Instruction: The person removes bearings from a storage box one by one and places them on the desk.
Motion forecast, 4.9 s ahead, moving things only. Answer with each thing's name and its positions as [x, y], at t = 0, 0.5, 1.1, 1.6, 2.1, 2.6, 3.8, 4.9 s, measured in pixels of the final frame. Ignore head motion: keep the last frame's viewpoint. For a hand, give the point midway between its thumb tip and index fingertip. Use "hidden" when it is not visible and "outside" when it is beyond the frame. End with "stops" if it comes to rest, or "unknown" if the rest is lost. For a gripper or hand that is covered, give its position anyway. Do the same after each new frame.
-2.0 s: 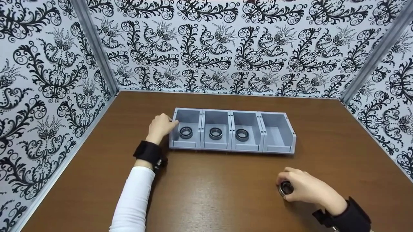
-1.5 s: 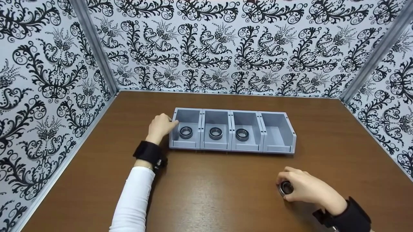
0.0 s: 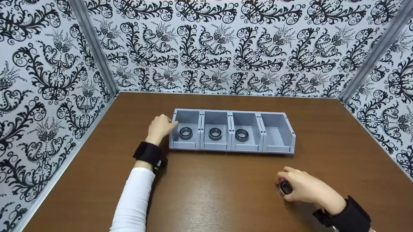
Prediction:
right hand: [283, 194] [283, 194] [282, 190] [281, 182] [279, 170] [277, 160] [268, 141] [257, 131]

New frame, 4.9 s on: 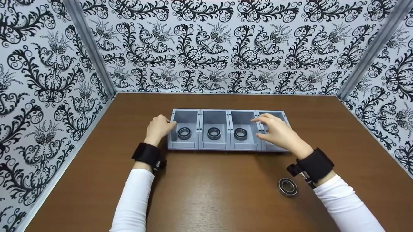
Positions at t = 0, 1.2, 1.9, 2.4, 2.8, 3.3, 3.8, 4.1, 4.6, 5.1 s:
right hand: [256, 129] [244, 128] [239, 129] [239, 132] [238, 133] [239, 135] stops

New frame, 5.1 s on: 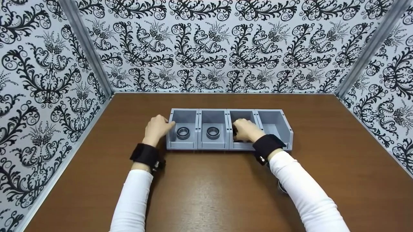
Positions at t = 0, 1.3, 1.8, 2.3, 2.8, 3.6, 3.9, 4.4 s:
metal ball bearing: [236, 131] [237, 131] [237, 131] [238, 129] [240, 128] [241, 126] stops

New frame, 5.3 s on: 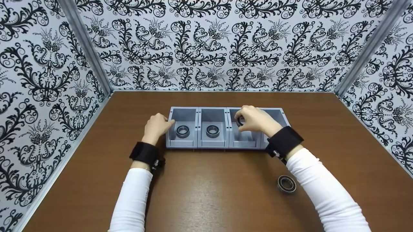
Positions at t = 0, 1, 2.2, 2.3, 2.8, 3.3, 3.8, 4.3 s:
metal ball bearing: [242, 121] [243, 123] [245, 128] [245, 129] [245, 132] [246, 136] [248, 140] [248, 145]
right hand: [239, 126] [240, 128] [241, 133] [241, 134] [242, 136] [244, 140] [246, 144] [246, 149]

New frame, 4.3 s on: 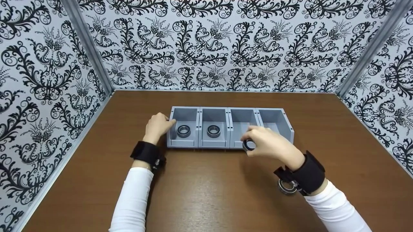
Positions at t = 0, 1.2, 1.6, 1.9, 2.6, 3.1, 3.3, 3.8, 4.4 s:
metal ball bearing: [249, 145] [249, 156] [249, 161] [250, 165] [250, 171] [250, 176] [251, 177] [251, 180] [250, 183]
right hand: [247, 149] [247, 160] [248, 166] [249, 169] [250, 177] [249, 180] [249, 181] [250, 185] [248, 188]

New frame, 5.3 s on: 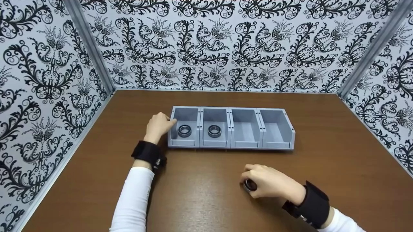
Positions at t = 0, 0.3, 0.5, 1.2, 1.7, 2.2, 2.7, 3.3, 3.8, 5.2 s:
right hand: [248, 190] [248, 190] [248, 190] [248, 190] [248, 190] [247, 190] [246, 191] [246, 190] [246, 188] [261, 156]

